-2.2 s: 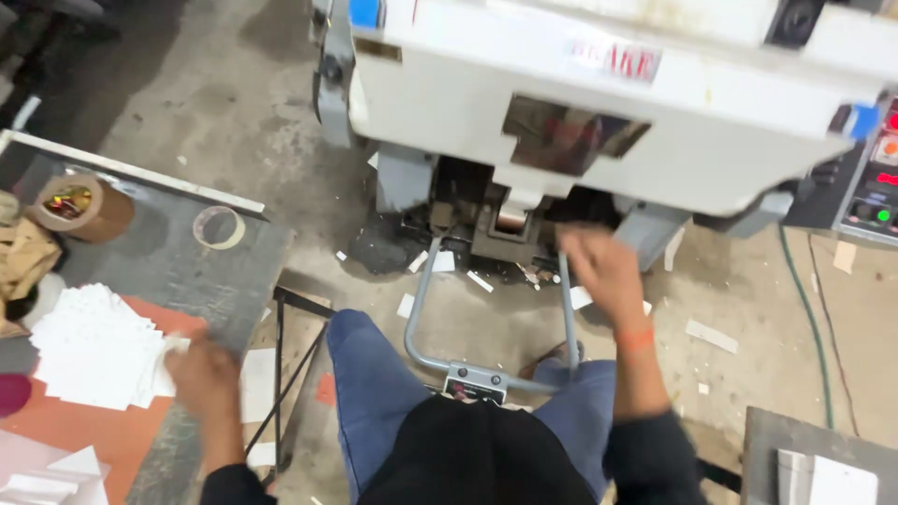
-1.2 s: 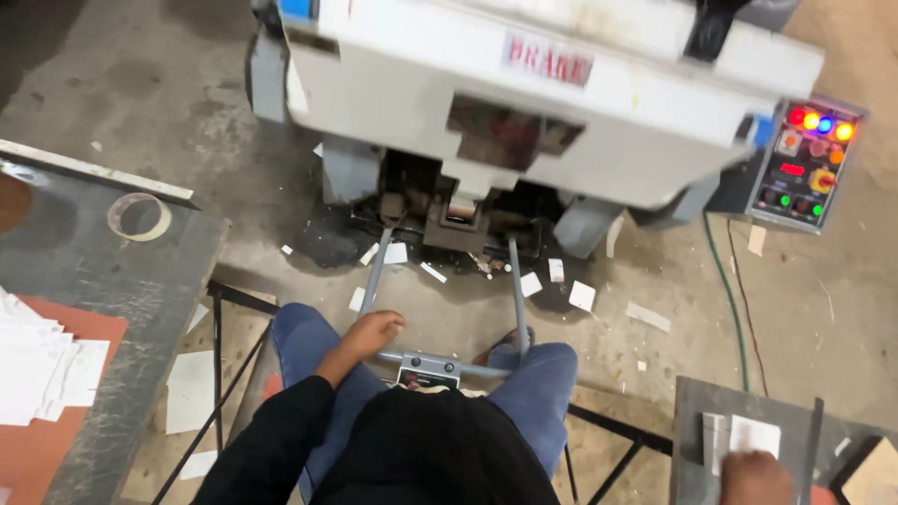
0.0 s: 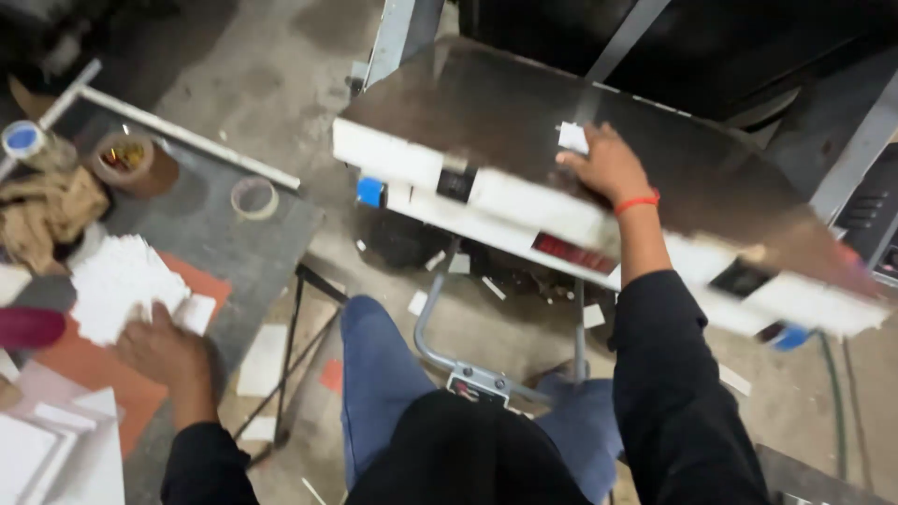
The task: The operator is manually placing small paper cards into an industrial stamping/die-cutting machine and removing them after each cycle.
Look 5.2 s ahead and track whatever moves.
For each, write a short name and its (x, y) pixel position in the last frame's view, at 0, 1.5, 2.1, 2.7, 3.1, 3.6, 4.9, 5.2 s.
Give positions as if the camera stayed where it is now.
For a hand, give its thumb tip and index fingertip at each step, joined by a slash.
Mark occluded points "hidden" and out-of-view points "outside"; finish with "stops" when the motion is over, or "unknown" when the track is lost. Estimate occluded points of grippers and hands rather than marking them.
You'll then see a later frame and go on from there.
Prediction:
white paper card: (572, 137) hidden (507, 311) (157, 300) hidden hidden hidden hidden
white paper card: hidden outside (542, 245) hidden hidden hidden (285, 276) (163, 296)
white paper card: hidden outside outside outside outside outside (566, 198) (599, 87)
left hand: (174, 319)/(168, 301) (487, 318)/(477, 316) (490, 359)/(503, 317) (165, 331)/(150, 315) (393, 327)/(397, 320) (456, 336)/(447, 335) (280, 299)/(273, 304) (168, 326)/(161, 312)
right hand: (560, 154)/(583, 128) outside (543, 275)/(538, 250) (614, 83)/(628, 62) (808, 443)/(816, 438) outside (571, 220)/(564, 203) (599, 96)/(620, 69)

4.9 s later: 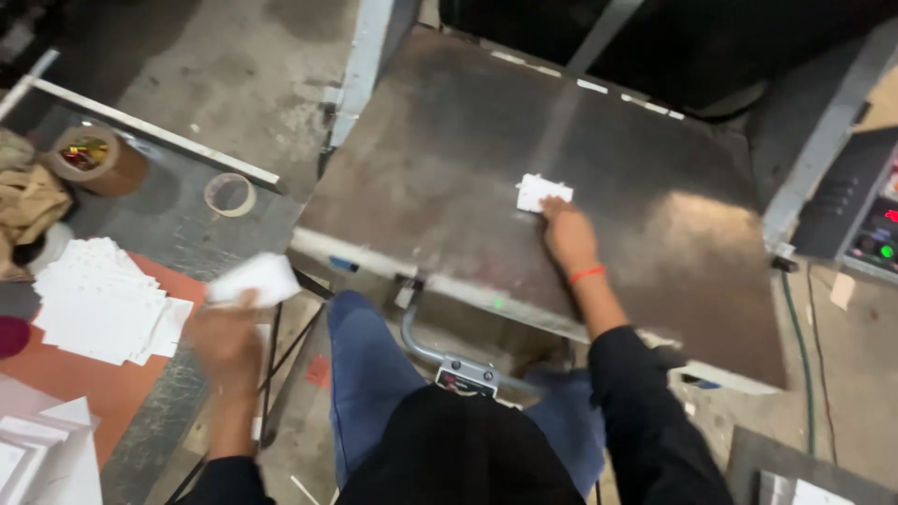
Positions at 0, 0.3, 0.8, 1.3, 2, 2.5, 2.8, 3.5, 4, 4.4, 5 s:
white paper card: (254, 282) (124, 304) hidden hidden hidden hidden hidden hidden hidden hidden hidden
white paper card: (543, 195) (574, 84) hidden hidden (549, 207) (322, 275) (132, 294) hidden hidden hidden hidden
white paper card: hidden hidden hidden (811, 501) (638, 252) (541, 204) (575, 89) hidden hidden (563, 161) (376, 288)
white paper card: hidden hidden hidden hidden outside outside (820, 504) (814, 499) (822, 497) (785, 319) (535, 211)
left hand: (251, 305)/(244, 310) (131, 336)/(123, 321) (430, 362)/(437, 347) (436, 329)/(438, 320) (557, 251)/(559, 231) (319, 301)/(323, 288) (148, 322)/(136, 306) (452, 356)/(459, 345) (444, 327)/(447, 321) (551, 243)/(555, 238) (366, 312)/(376, 297)
right hand: (550, 216)/(543, 199) (575, 92)/(595, 63) (777, 462)/(809, 482) outside (648, 300)/(646, 271) (549, 224)/(541, 208) (578, 90)/(594, 69) (776, 487)/outside outside (772, 370)/(784, 348) (541, 235)/(530, 217)

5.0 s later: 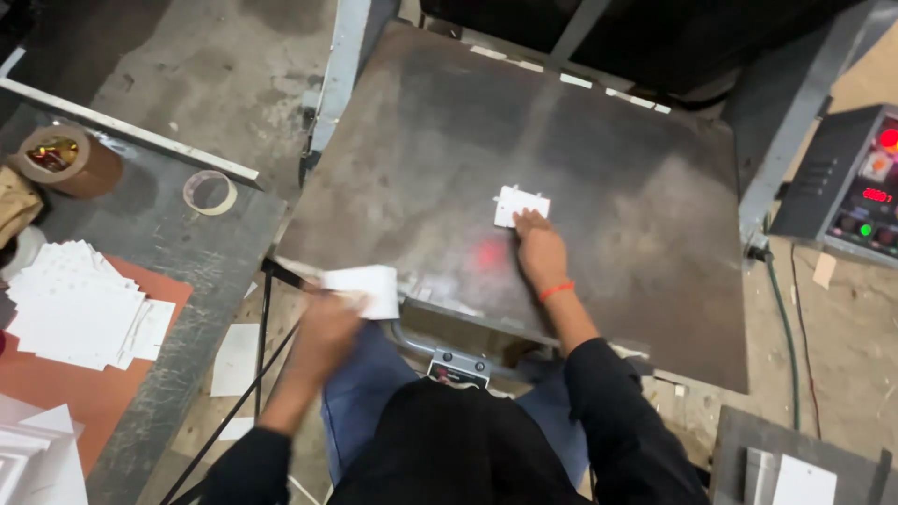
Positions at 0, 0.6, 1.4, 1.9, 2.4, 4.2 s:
white paper card: (362, 292) (119, 300) hidden hidden hidden hidden
white paper card: (522, 208) hidden hidden (558, 130) (421, 305) hidden
white paper card: (807, 484) (810, 479) (813, 473) (793, 305) (518, 223) hidden
white paper card: hidden hidden hidden (813, 487) (813, 487) (892, 480)
left hand: (354, 316)/(362, 300) (158, 324)/(131, 308) (442, 328)/(443, 321) (570, 238)/(570, 234) (412, 334)/(426, 309) (464, 320)/(467, 315)
right hand: (529, 232)/(518, 214) (643, 90)/(643, 76) (792, 481)/(795, 495) (788, 357)/(788, 332) (522, 250)/(513, 231) outside

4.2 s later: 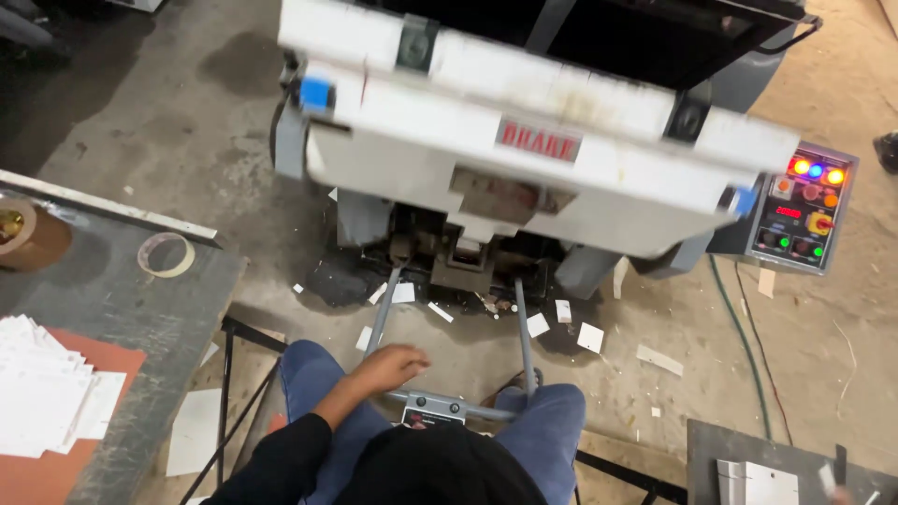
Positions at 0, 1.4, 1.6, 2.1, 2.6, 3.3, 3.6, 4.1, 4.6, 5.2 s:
white paper card: (828, 480) hidden hidden hidden hidden (363, 347) (66, 366) hidden hidden hidden
white paper card: (770, 487) (770, 487) (770, 487) (803, 476) (840, 465) (473, 261) (489, 192) hidden hidden (513, 113)
white paper card: hidden hidden hidden hidden (765, 479) (765, 479) (765, 479) (765, 479) (771, 483) (832, 446)
left hand: (424, 367)/(428, 361) (162, 394)/(155, 392) (328, 379)/(328, 364) (401, 381)/(396, 373) (497, 270)/(500, 263) (357, 366)/(374, 346) (96, 391)/(84, 377) (291, 369)/(285, 358) (399, 380)/(399, 372) (444, 316)/(436, 321)
right hand: (845, 466)/(844, 459) (528, 200)/(531, 193) (672, 379)/(675, 367) unknown

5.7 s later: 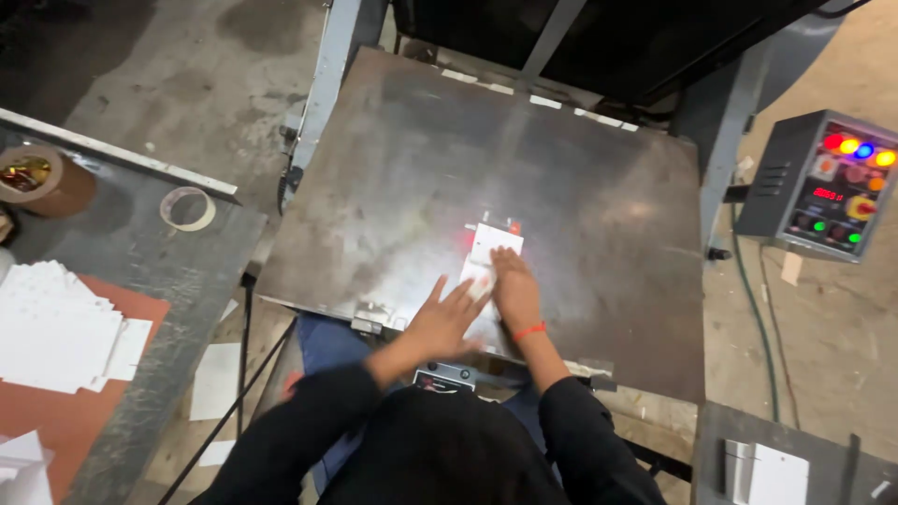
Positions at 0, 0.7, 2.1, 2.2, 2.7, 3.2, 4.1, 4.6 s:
white paper card: (477, 279) (79, 327) hidden hidden hidden hidden hidden hidden
white paper card: (497, 245) hidden (554, 142) (554, 142) (400, 303) (83, 328) hidden hidden
white paper card: (779, 477) hidden (829, 417) (746, 327) (496, 228) (544, 82) (545, 96) (546, 103)
white paper card: hidden hidden hidden (780, 476) (780, 476) (780, 476) (780, 476) (851, 446)
left hand: (480, 343)/(484, 291) (110, 347)/(80, 335) (487, 290)/(489, 291) (521, 264)/(520, 263) (393, 338)/(407, 316) (117, 352)/(71, 341) (421, 341)/(419, 338) (487, 300)/(490, 299)
right hand: (508, 270)/(500, 248) (530, 105)/(537, 89) (808, 468)/(804, 452) (756, 375)/(752, 358) (500, 253)/(494, 238) (528, 86)/(542, 67) unknown

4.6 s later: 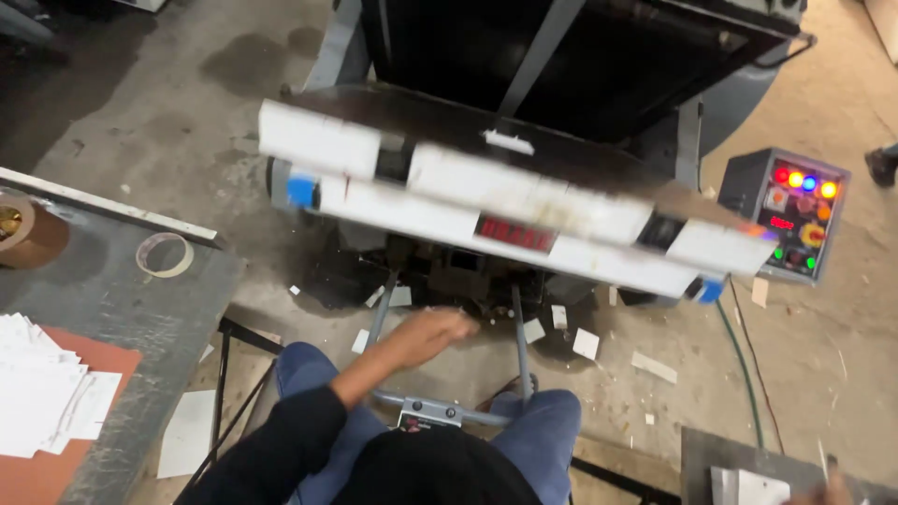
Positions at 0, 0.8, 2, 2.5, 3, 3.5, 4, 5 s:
white paper card: (509, 142) (199, 333) hidden hidden hidden hidden hidden hidden
white paper card: (824, 460) (484, 228) hidden (512, 127) (458, 305) (49, 359) hidden hidden
white paper card: (762, 490) hidden (764, 492) (627, 386) (481, 271) (491, 167) hidden hidden
left hand: (464, 333)/(468, 331) (200, 364)/(199, 341) (400, 373)/(399, 371) (440, 340)/(437, 338) (459, 373)/(464, 316) (64, 410)/(58, 386) (308, 382)/(309, 369) (436, 323)/(434, 321)
right hand: (798, 451)/(799, 429) (479, 246)/(483, 233) outside/(739, 489) unknown

